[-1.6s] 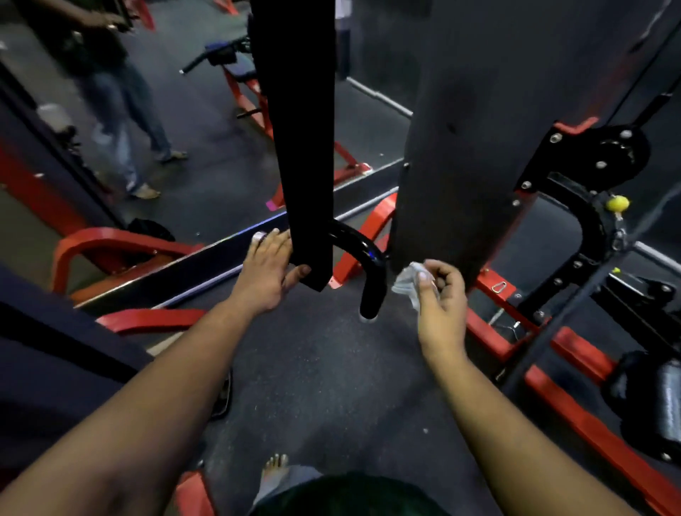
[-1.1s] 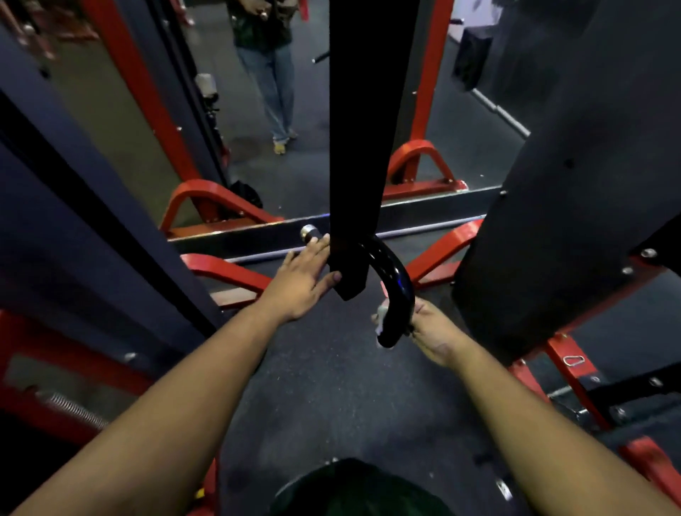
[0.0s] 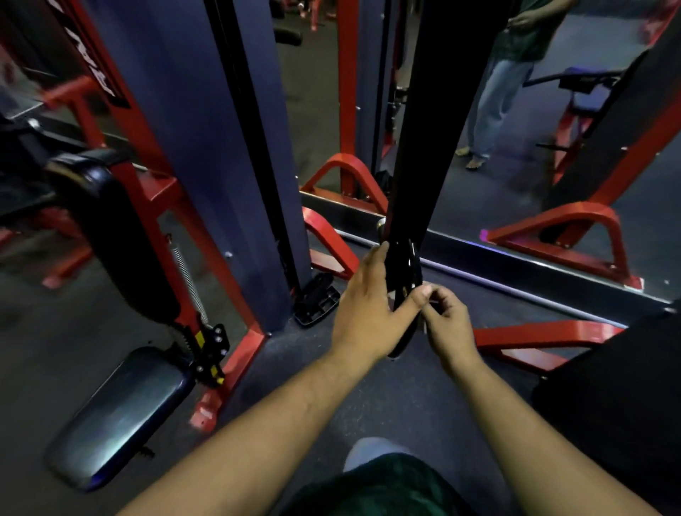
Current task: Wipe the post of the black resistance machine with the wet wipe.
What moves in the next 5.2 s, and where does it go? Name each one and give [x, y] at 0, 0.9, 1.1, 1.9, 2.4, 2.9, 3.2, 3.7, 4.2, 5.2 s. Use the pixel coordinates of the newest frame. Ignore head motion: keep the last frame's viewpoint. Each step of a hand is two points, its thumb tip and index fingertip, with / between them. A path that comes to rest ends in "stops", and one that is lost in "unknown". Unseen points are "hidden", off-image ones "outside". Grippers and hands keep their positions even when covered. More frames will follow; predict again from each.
white wet wipe: hidden [404, 223] [384, 228] [402, 252] [400, 253] [397, 258] [402, 242] [395, 257] [391, 250] [375, 223]
black machine post with curved handle: [436, 144] [390, 136] [391, 136] [372, 141] [370, 140] [370, 140] [371, 146] [381, 145] [372, 145] [374, 115]
left hand: [426, 286]/[385, 241] [434, 242]/[380, 233] [428, 236]/[383, 234] [416, 237]/[371, 238] [416, 238]/[372, 236] [416, 237]/[370, 238] [413, 238]/[377, 261] [421, 234]/[389, 260] [415, 234]/[378, 258] [412, 234]/[388, 262]
right hand: [417, 298]/[415, 288] [415, 217]/[406, 207] [395, 229]/[383, 224] [399, 242]/[390, 243] [402, 250]/[394, 252] [389, 243]/[393, 250] [405, 234]/[399, 241] [408, 257]/[380, 252] [405, 262]/[388, 252] [393, 231]/[373, 219]

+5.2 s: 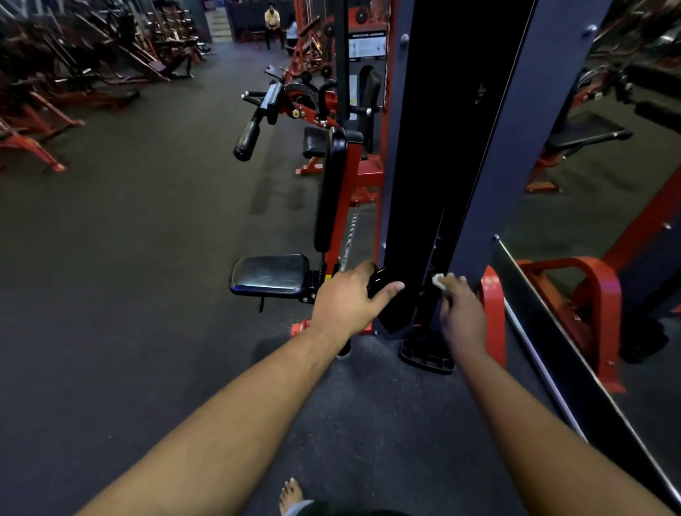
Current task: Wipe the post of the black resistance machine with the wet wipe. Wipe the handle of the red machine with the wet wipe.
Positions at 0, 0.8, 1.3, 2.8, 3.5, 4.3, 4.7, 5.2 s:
white wet wipe: [438, 281] hidden hidden hidden [262, 500] outside outside outside
black machine post with curved handle: [426, 170] [423, 163] [425, 169] [446, 207] [408, 264] hidden hidden hidden
left hand: [401, 280]/[370, 283] [400, 279]/[369, 282] [399, 280]/[371, 281] [389, 296]/[380, 282] [246, 457]/[296, 421] outside outside outside
right hand: [448, 301]/[440, 277] [419, 307]/[412, 286] [420, 310]/[409, 287] [423, 329]/[425, 319] outside/[272, 497] outside outside outside

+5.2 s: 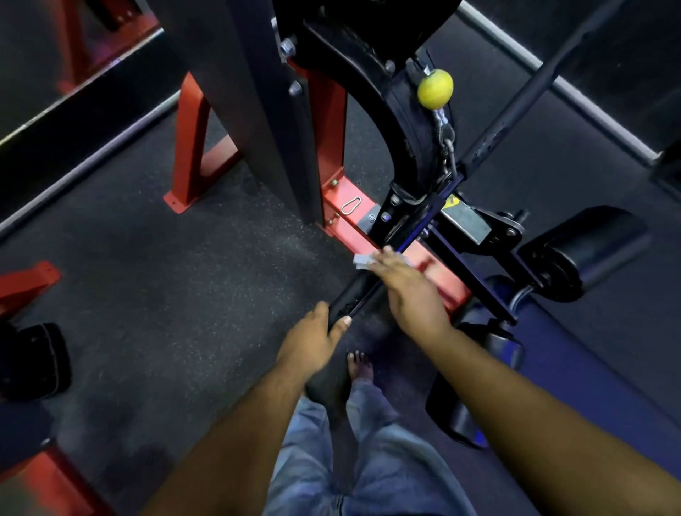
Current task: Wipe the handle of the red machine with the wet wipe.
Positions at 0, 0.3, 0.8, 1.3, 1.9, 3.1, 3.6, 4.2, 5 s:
white wet wipe: [367, 261] [415, 204] [416, 202] [447, 190] [410, 202] [443, 208] [430, 231] [415, 242] [395, 267]
long black cable pull bar: [458, 177] [460, 179] [458, 185] [462, 188] [472, 184] [475, 190] [480, 192] [469, 200] [445, 213]
left hand: [347, 316]/[330, 317] [346, 318]/[328, 323] [345, 317]/[324, 324] [344, 317]/[321, 326] [346, 321]/[323, 329] [344, 320]/[319, 327] [346, 322]/[320, 329] [333, 329]/[310, 325] [313, 360]/[293, 353]
right hand: [397, 281]/[374, 262] [433, 244]/[416, 211] [440, 232]/[421, 203] [450, 203]/[450, 189] [437, 233]/[417, 200] [429, 230]/[436, 210] [427, 244]/[429, 216] [442, 219]/[406, 219] [412, 245]/[394, 249]

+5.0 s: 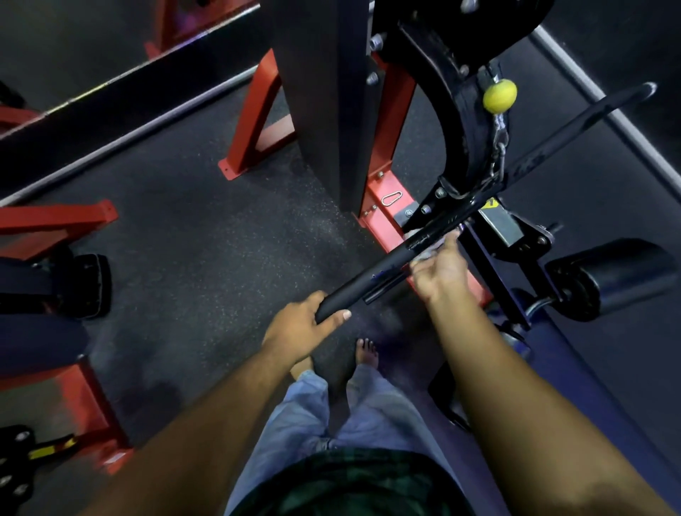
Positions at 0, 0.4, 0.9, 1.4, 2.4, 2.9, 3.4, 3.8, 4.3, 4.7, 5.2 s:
white wet wipe: [431, 248] [374, 256] [402, 238] [460, 212] [408, 237] [368, 253] [388, 244] [420, 248] [383, 269] [304, 310] [246, 361]
long black cable pull bar: [495, 186] [490, 185] [489, 186] [489, 190] [490, 187] [474, 198] [480, 195] [489, 195] [483, 200] [470, 205] [449, 220]
left hand: [346, 310]/[328, 304] [333, 312]/[317, 309] [334, 312]/[316, 307] [336, 313]/[315, 312] [292, 344]/[281, 351] [289, 346]/[277, 349] [289, 345]/[278, 345] [286, 344]/[276, 345] [286, 347]/[270, 352] [246, 383]/[233, 383] [241, 398]/[217, 391]
right hand: [450, 232]/[433, 231] [389, 289]/[378, 256] [411, 242]/[399, 238] [399, 242]/[419, 228] [367, 267]/[385, 240] [334, 283]/[355, 257] [364, 262]/[396, 242] [394, 230]/[409, 231] [419, 235]/[385, 242] [345, 289]/[305, 300] [276, 338]/[244, 349]

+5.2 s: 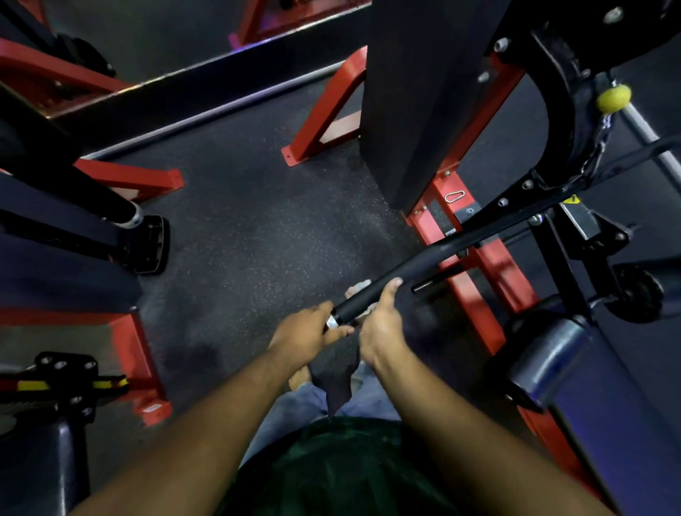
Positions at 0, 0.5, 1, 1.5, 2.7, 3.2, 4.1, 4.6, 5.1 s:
white wet wipe: [363, 296] [364, 323] [442, 241] [411, 254] [408, 262] [377, 280] [406, 252] [419, 273] [400, 285]
right hand: [396, 277]/[358, 287] [371, 315]/[360, 313] [444, 254]/[432, 243] [418, 268]/[411, 246] [416, 284]/[407, 253] [381, 284]/[375, 271] [416, 275]/[402, 251] [413, 281]/[428, 270] [406, 274]/[388, 282]

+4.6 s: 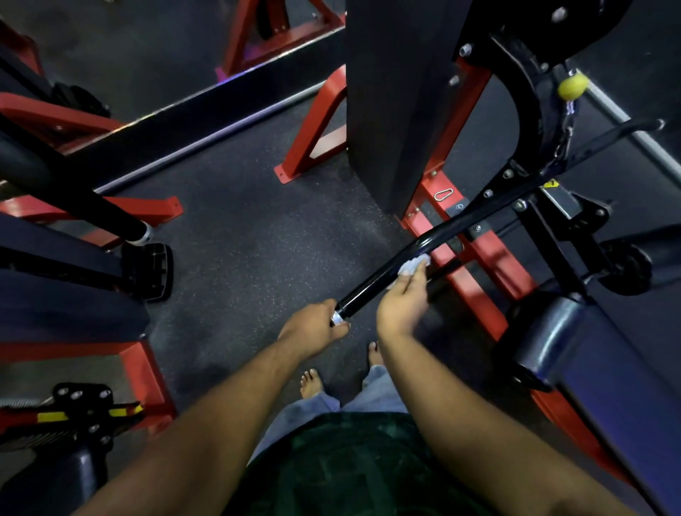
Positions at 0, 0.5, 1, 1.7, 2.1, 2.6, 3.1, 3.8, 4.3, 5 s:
white wet wipe: [414, 264] [397, 276] [401, 276] [358, 290] [405, 240] [410, 242] [435, 270] [438, 245] [440, 229] [488, 211]
long black cable pull bar: [555, 168] [553, 171] [554, 172] [553, 170] [554, 168] [554, 169] [553, 169] [554, 168] [563, 163] [571, 162]
left hand: [348, 323]/[334, 317] [347, 322]/[333, 316] [348, 324]/[334, 315] [348, 323]/[335, 313] [346, 324]/[334, 314] [346, 323]/[331, 314] [347, 325]/[333, 315] [346, 324]/[334, 313] [350, 323]/[340, 306] [361, 315]/[349, 306]
right hand: [408, 271]/[422, 260] [402, 266]/[386, 275] [398, 282]/[392, 264] [386, 268]/[351, 274] [449, 238]/[395, 235] [430, 231]/[409, 234] [440, 269]/[433, 263] [414, 237]/[420, 241] [446, 230]/[439, 224] [495, 205]/[490, 192]

